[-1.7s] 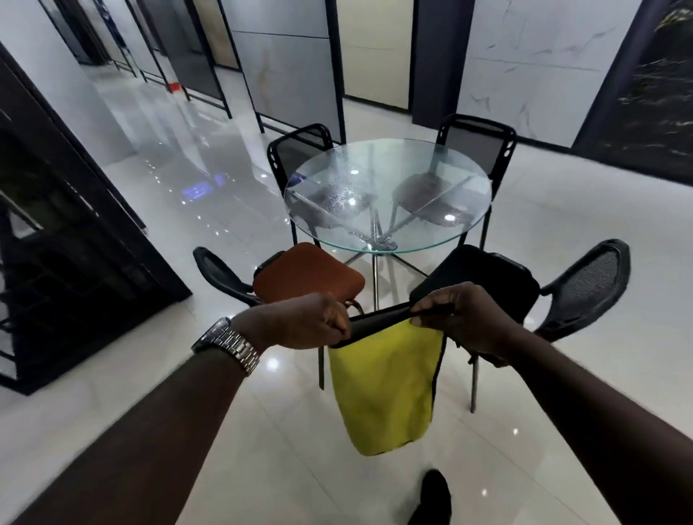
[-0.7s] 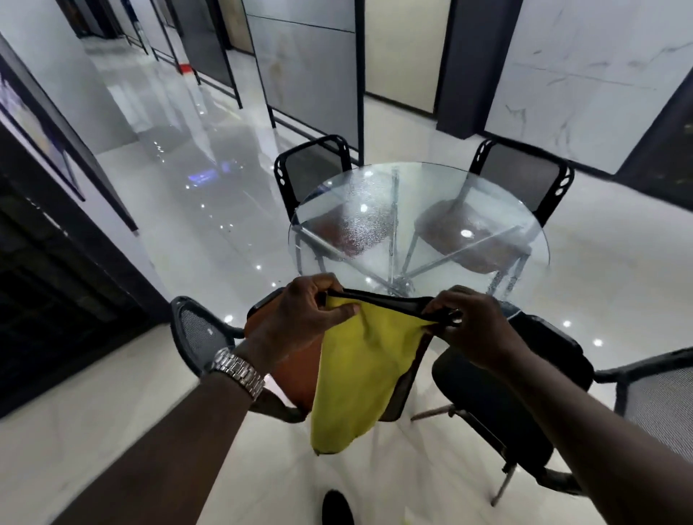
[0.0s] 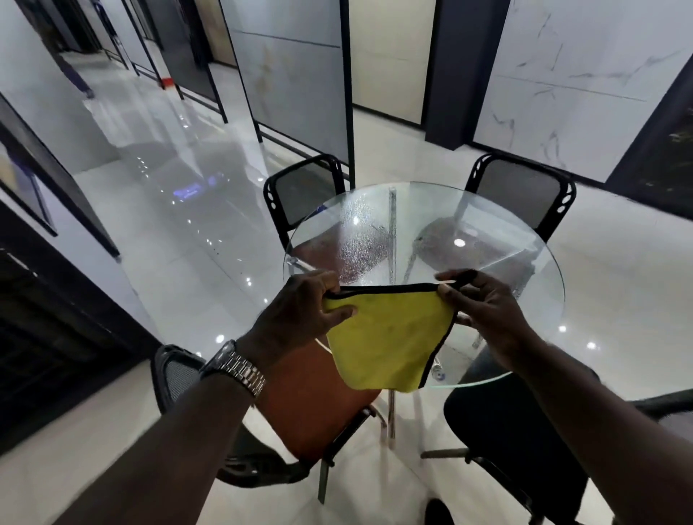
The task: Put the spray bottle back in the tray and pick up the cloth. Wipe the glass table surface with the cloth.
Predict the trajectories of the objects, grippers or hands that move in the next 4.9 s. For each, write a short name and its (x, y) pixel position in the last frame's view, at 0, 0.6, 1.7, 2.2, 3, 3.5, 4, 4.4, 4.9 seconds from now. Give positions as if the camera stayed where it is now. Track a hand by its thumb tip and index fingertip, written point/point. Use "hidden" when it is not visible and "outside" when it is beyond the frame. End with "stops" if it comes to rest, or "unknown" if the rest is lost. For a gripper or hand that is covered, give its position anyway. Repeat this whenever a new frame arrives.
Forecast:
yellow cloth with black trim: (390, 336) (407, 312) (412, 349) (392, 355) (364, 363) (374, 343) (373, 349) (342, 332) (364, 316)
left hand: (354, 309)/(333, 299) (390, 324)/(388, 317) (356, 300)/(368, 298) unknown
right hand: (444, 292)/(440, 281) (445, 310)/(441, 307) (469, 302)/(451, 299) unknown

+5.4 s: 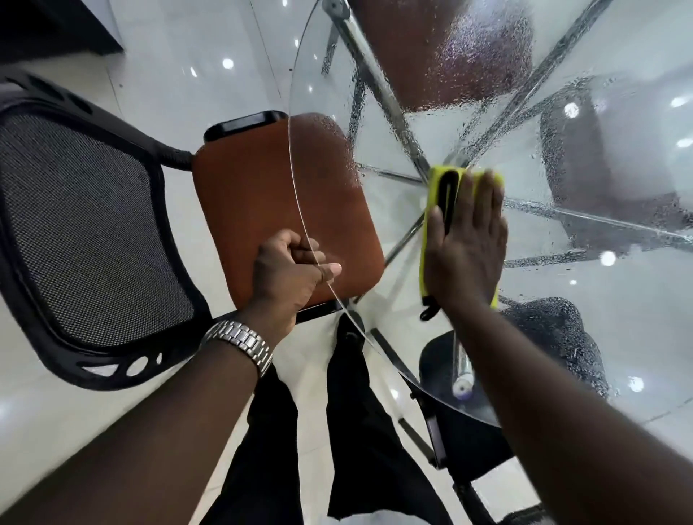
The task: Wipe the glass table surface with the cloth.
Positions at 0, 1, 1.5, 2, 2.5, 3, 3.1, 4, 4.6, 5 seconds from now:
yellow cloth with black trim: (461, 238) (479, 208) (453, 201) (470, 204) (451, 174) (429, 167) (390, 196) (421, 162) (485, 166) (454, 127)
left hand: (336, 273)/(316, 252) (334, 275)/(312, 237) (331, 272)/(311, 233) (332, 275)/(311, 233) (328, 280)/(310, 240) (327, 279)/(307, 246) (326, 282)/(308, 247) (326, 274)/(308, 248) (375, 214)/(357, 202) (404, 208)/(388, 157)
right hand: (435, 210)/(470, 175) (449, 187)/(484, 151) (412, 199)/(430, 157) (440, 177)/(475, 144) (404, 158)/(427, 118) (391, 142)/(418, 101) (349, 181)/(356, 132) (384, 141)/(410, 98) (443, 162)/(443, 118) (422, 122)/(422, 78)

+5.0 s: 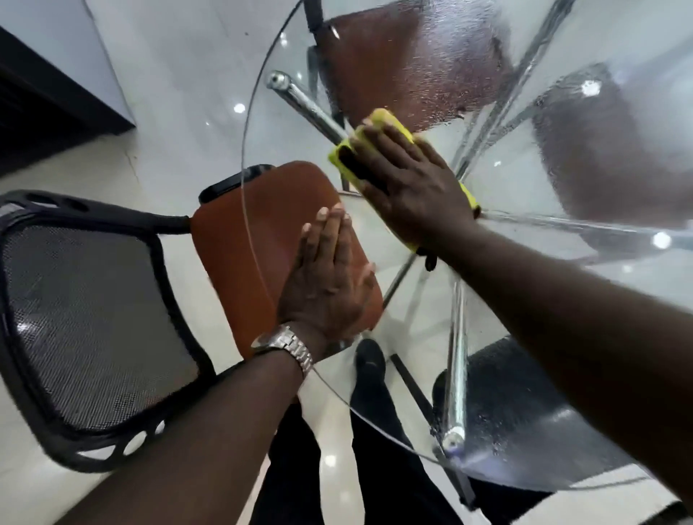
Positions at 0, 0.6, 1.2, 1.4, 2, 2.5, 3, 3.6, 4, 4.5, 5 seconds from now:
yellow cloth with black trim: (401, 176) (483, 286) (464, 396) (506, 388) (502, 411) (511, 382) (541, 357) (514, 323) (528, 337) (514, 374) (509, 410)
left hand: (364, 262)/(340, 216) (376, 278)/(378, 235) (389, 304)/(391, 248) (388, 305)/(392, 249) (392, 299)/(393, 249) (386, 294)/(393, 247) (390, 299)/(393, 247) (388, 299)/(392, 247) (388, 299)/(393, 247) (390, 300)/(395, 247) (441, 342)/(451, 280)
right hand: (366, 178)/(361, 135) (451, 260)/(483, 218) (429, 374)/(456, 331) (469, 369)/(480, 322) (465, 385)/(498, 344) (490, 368)/(522, 329) (524, 321)/(570, 296) (490, 286)/(537, 257) (509, 297)/(559, 276) (476, 338)/(515, 302) (475, 389)/(501, 345)

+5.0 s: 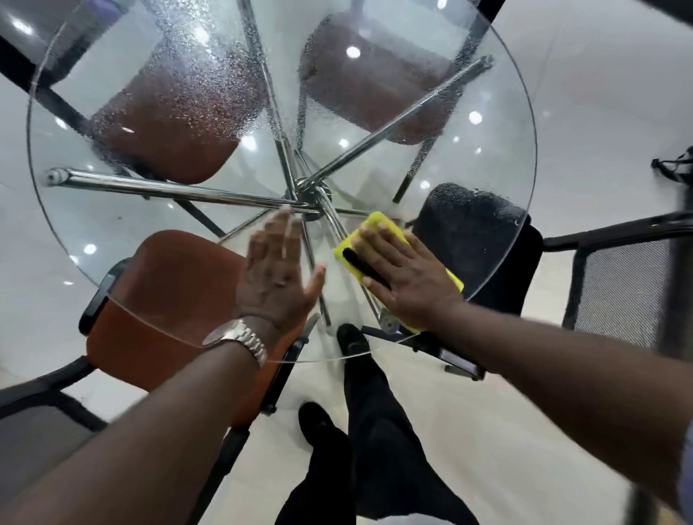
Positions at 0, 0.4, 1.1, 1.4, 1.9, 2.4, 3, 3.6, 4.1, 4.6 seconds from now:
yellow cloth with black trim: (395, 271) (444, 256) (487, 216) (477, 239) (505, 227) (469, 216) (467, 196) (440, 228) (461, 283) (482, 270)
left hand: (318, 263)/(291, 218) (353, 278)/(345, 232) stops
right hand: (367, 275)/(359, 235) (414, 249)/(427, 211) (469, 208)/(484, 177) (447, 232)/(459, 194) (489, 201)/(517, 175) (444, 207)/(445, 172) (445, 179)/(474, 155) (412, 233)/(408, 196) (470, 258)/(513, 264) (493, 245)/(521, 257)

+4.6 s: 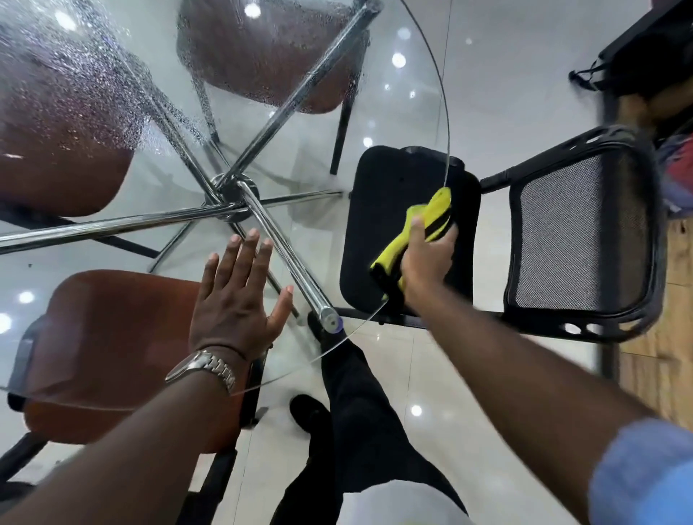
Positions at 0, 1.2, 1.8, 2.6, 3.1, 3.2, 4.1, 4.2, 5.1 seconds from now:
yellow cloth with black trim: (415, 240) (385, 151) (335, 249) (125, 388) (62, 387) outside (132, 294) (200, 304) (397, 370)
left hand: (282, 287)/(259, 240) (281, 290)/(255, 242) (255, 310)/(224, 272) (37, 502)/(106, 467) outside/(29, 480) outside/(3, 481) (101, 391)/(65, 378) (150, 361)/(101, 340) (290, 385)/(260, 323)
right hand: (418, 214)/(450, 218) (355, 141)/(368, 104) (304, 260)/(296, 216) (131, 417)/(51, 418) (65, 411)/outside outside (112, 331)/(77, 288) (184, 339)/(136, 311) (390, 356)/(349, 341)

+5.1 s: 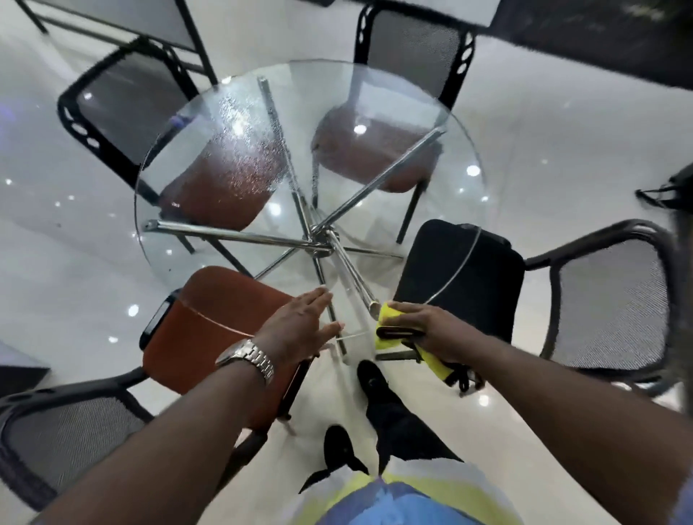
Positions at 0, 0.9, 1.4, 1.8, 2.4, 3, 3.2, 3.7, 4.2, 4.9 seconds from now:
yellow cloth with black trim: (417, 341) outside outside outside outside (644, 28) (590, 50) (502, 101) (465, 177) (465, 180)
left hand: (345, 321)/(334, 286) outside outside outside outside (648, 59)/(615, 74) (617, 85)/(588, 103) (539, 153)/(519, 175) (510, 216)/(476, 224) (505, 228)/(470, 228)
right hand: (413, 332)/(387, 312) outside outside outside outside (634, 22)/(614, 5) (585, 46)/(565, 33) (503, 105)/(478, 107) (473, 184)/(457, 193) (478, 189)/(464, 201)

